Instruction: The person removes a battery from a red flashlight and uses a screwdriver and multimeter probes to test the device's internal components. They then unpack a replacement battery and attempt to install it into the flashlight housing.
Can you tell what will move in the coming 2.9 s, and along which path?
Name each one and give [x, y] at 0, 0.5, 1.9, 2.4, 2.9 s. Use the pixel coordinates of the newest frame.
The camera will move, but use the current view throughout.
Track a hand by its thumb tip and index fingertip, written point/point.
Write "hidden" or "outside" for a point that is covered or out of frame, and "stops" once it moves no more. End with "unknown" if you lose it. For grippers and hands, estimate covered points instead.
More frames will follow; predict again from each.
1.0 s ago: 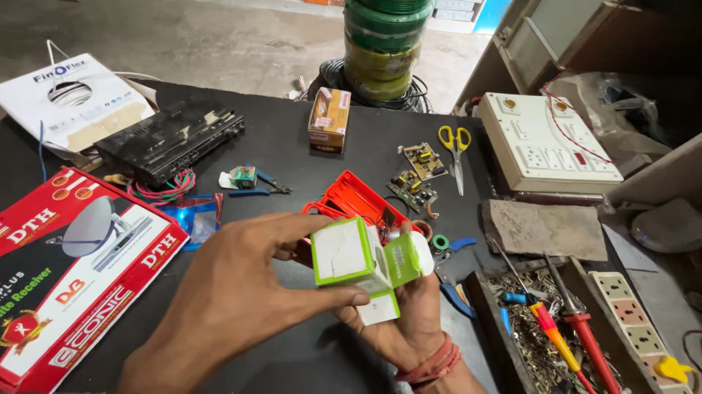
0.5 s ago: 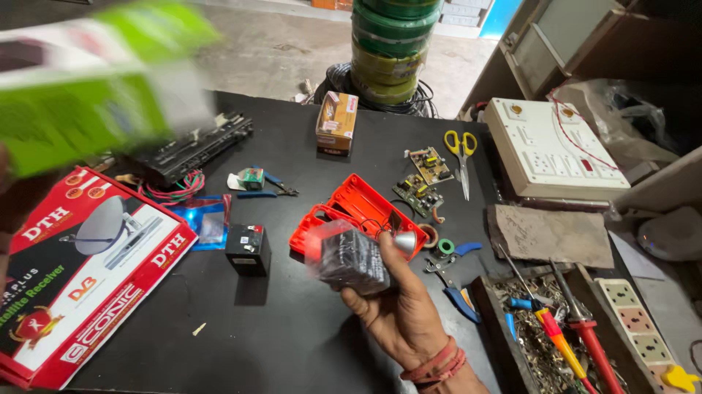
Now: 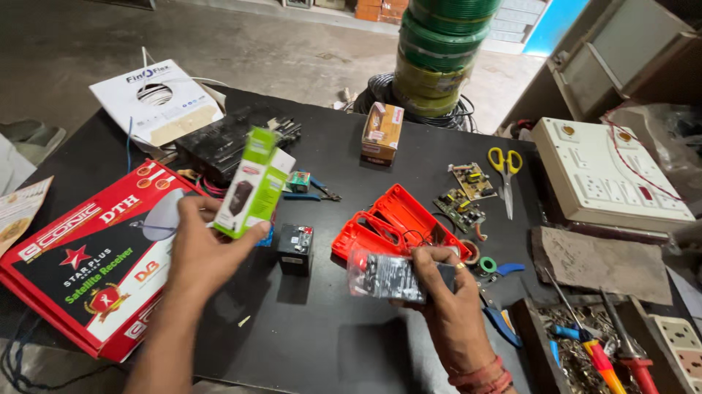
green and white battery carton: [250, 184] [257, 222] stops
black battery with white print: [404, 278] [387, 295] [389, 297] [376, 302] [405, 277]
clear plastic wrapper: [382, 276] [345, 296] [199, 277] stops
black battery with white sticker: [295, 247] [295, 247] [295, 247] [315, 279] [350, 273]
left hand: [261, 228]/[213, 207] [335, 274]/[327, 217] [311, 277]/[301, 203] [333, 309]/[333, 255] [362, 266]/[366, 251]
right hand: [425, 256]/[414, 258] [405, 263]/[403, 261] [356, 301]/[385, 260] [345, 330]/[369, 261] [430, 250]/[397, 255]

